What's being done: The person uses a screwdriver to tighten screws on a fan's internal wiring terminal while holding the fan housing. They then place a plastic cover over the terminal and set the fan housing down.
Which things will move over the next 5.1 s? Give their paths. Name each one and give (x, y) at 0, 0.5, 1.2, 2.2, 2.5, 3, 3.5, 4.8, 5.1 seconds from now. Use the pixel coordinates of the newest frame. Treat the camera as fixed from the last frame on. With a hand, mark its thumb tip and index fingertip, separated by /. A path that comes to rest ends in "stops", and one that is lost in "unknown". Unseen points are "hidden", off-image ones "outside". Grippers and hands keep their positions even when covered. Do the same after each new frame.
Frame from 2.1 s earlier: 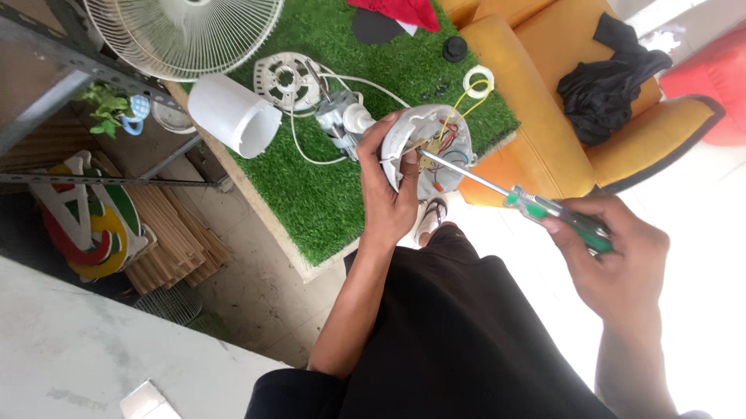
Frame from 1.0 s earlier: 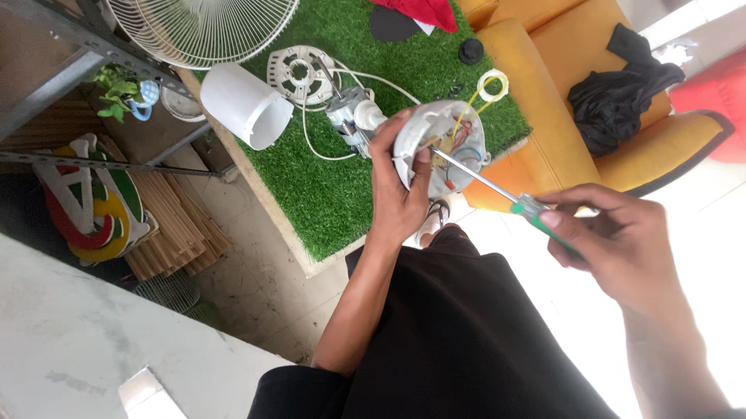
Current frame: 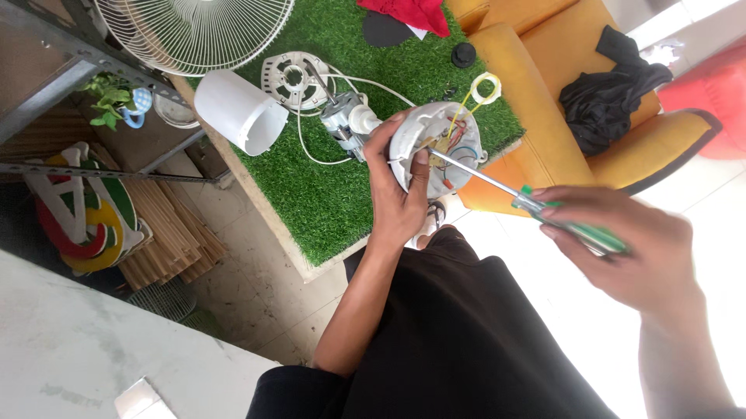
green-handled screwdriver: (528, 201) (525, 207) (527, 201) (378, 156) (377, 160) (393, 89) (348, 123) (363, 114) (341, 118)
white fan housing with wiring and motor: (436, 149) (434, 151) (435, 151) (351, 142) (324, 145) (320, 141) (317, 139) (318, 145) (319, 146)
left hand: (422, 153)/(398, 122) (420, 156)/(394, 126) (420, 155)/(395, 124) (322, 146)/(276, 123) (296, 151)/(244, 132) (289, 149)/(238, 130) (291, 145)/(242, 125) (293, 152)/(247, 132) (298, 150)/(254, 130)
right hand: (551, 231)/(552, 211) (548, 220)/(550, 203) (555, 208)/(559, 197) (374, 170)/(377, 144) (379, 180)/(374, 147) (370, 117)/(368, 78) (355, 132)/(336, 108) (357, 135)/(375, 126) (343, 130)/(333, 105)

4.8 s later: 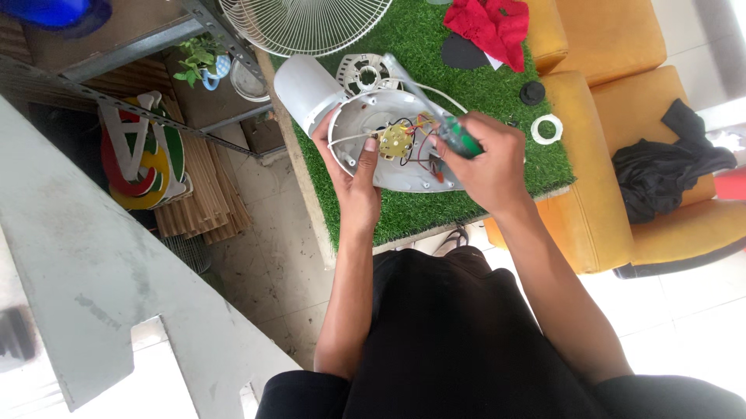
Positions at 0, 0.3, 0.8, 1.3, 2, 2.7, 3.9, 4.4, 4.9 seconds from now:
green-handled screwdriver: (446, 123) (427, 124) (446, 144) (575, 92) (517, 140) (522, 154) (526, 73) stops
white fan housing with wiring and motor: (399, 142) (400, 142) (404, 144) (422, 129) (428, 125) (436, 141) (457, 130) (457, 130) (450, 123)
left hand: (374, 142)/(337, 114) (379, 142)/(345, 113) (387, 139)/(352, 102) (407, 127)/(356, 97) (422, 101)/(372, 82) (458, 119)/(373, 113) (482, 133)/(407, 81) (474, 124)/(405, 83) (448, 113)/(396, 79)
right hand: (434, 142)/(454, 137) (427, 134)/(430, 108) (454, 166)/(421, 123) (518, 123)/(513, 108) (473, 154)/(466, 138) (476, 172)/(470, 152) (469, 93)/(475, 80) (474, 99)/(480, 83) (484, 93)/(479, 78)

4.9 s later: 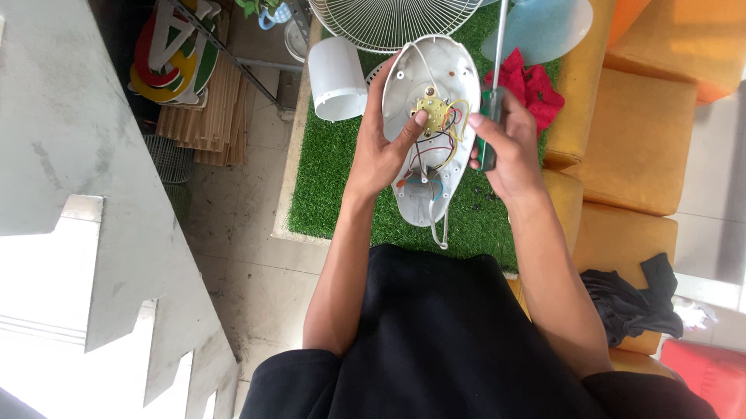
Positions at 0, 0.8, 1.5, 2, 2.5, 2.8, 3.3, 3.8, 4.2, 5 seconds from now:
green-handled screwdriver: (494, 94) (541, 227) (488, 233) (463, 211) stops
white fan housing with wiring and motor: (430, 128) (413, 104) (401, 120) (406, 120) (404, 122) (401, 120) (404, 114) (407, 116) (393, 114) (367, 126)
left hand: (430, 116)/(400, 61) (412, 76)/(383, 45) (396, 97)/(370, 68) (399, 98)/(373, 68) (415, 121)/(377, 73) (414, 121)/(376, 76) (413, 119)/(380, 72) (413, 122)/(376, 73) (395, 119)/(363, 77) (385, 149)/(351, 121)
right hand: (473, 117)/(477, 104) (527, 237)/(529, 217) (485, 246)/(495, 226) (466, 231)/(471, 204) (457, 207)/(462, 180) (426, 196)/(448, 185) (434, 193)/(453, 178) (481, 211)/(485, 194) (642, 199)/(647, 201) (519, 241)/(509, 237)

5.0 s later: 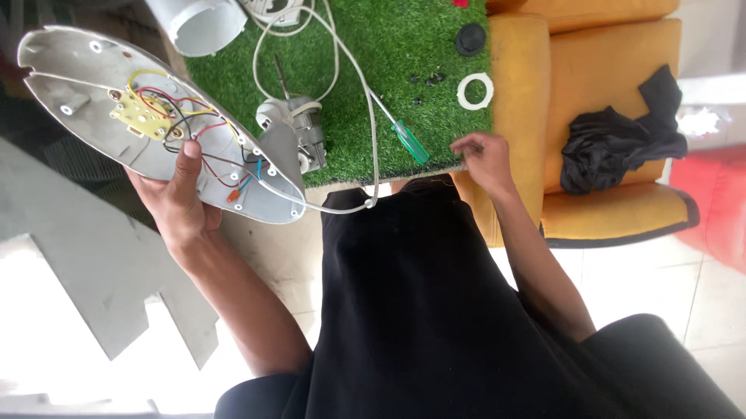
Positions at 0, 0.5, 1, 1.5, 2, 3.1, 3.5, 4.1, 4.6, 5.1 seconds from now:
green-handled screwdriver: (397, 127) (397, 127) (397, 127) (404, 127) (395, 137) (375, 139) (356, 133) stops
white fan housing with wiring and motor: (163, 123) (168, 157) (171, 150) (139, 150) (143, 169) (122, 211) (129, 214) (137, 224) (131, 197) (131, 191)
left hand: (195, 148)/(150, 119) (199, 168)/(150, 148) (195, 166)/(142, 138) (155, 162)/(105, 129) (165, 179)/(131, 148) (145, 213)/(123, 158) (157, 223)/(136, 170) (171, 227)/(151, 171) (157, 204)/(156, 172) (153, 199)/(143, 165)
right hand: (467, 148)/(455, 148) (412, 130)/(402, 118) (407, 127)/(402, 119) (413, 159)/(420, 133) (405, 163)/(413, 141) (394, 168)/(403, 148) (424, 119)/(424, 84) (386, 127)/(377, 113) (393, 148)/(397, 150) (400, 156)/(399, 155)

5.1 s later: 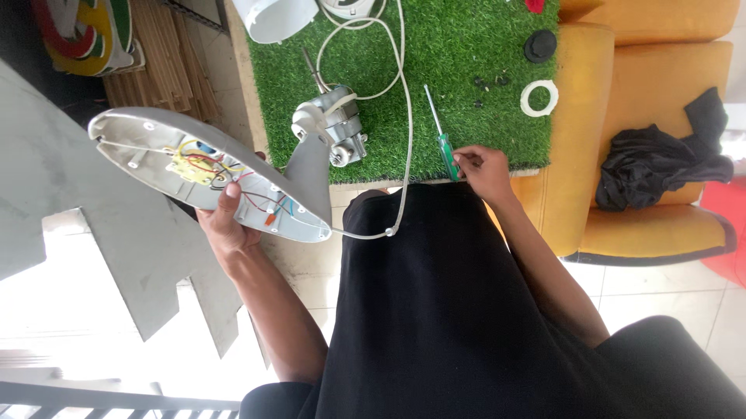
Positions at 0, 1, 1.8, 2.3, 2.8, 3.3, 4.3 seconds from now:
white fan housing with wiring and motor: (212, 175) (239, 184) (237, 175) (250, 188) (280, 126) (337, 105) (311, 132)
left hand: (235, 184)/(221, 149) (260, 195)/(240, 163) (257, 183)/(236, 152) (273, 201)/(251, 168) (307, 149)/(277, 112) (333, 111)/(290, 57) (245, 115)/(228, 73)
right hand: (456, 156)/(453, 155) (412, 152)/(404, 148) (414, 152)/(407, 149) (406, 143)/(396, 136) (402, 148)/(393, 143) (509, 116)/(500, 109) (419, 88)/(405, 50)

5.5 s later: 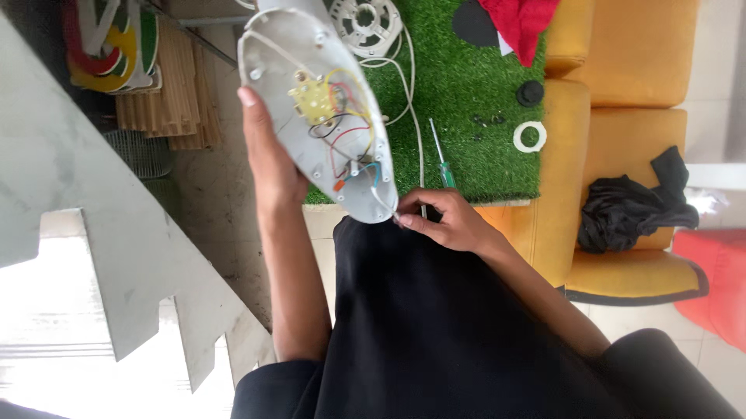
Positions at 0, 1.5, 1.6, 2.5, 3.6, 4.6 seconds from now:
white fan housing with wiring and motor: (322, 114) (312, 167) (313, 167) (333, 95) (336, 77) (343, 77)
small white plastic cover plate: (505, 47) (505, 47) (505, 47) (484, 99) (380, 154) (375, 157)
red cloth: (520, 19) outside outside outside hidden hidden
left hand: (244, 97)/(268, 71) (244, 167)/(252, 151) (246, 169)/(253, 151) (254, 83)/(283, 59) (250, 56)/(290, 21) (258, 54)/(296, 22)
right hand: (407, 215)/(404, 212) outside outside (502, 98)/(499, 85) (395, 151)/(403, 133) (392, 151)/(407, 111)

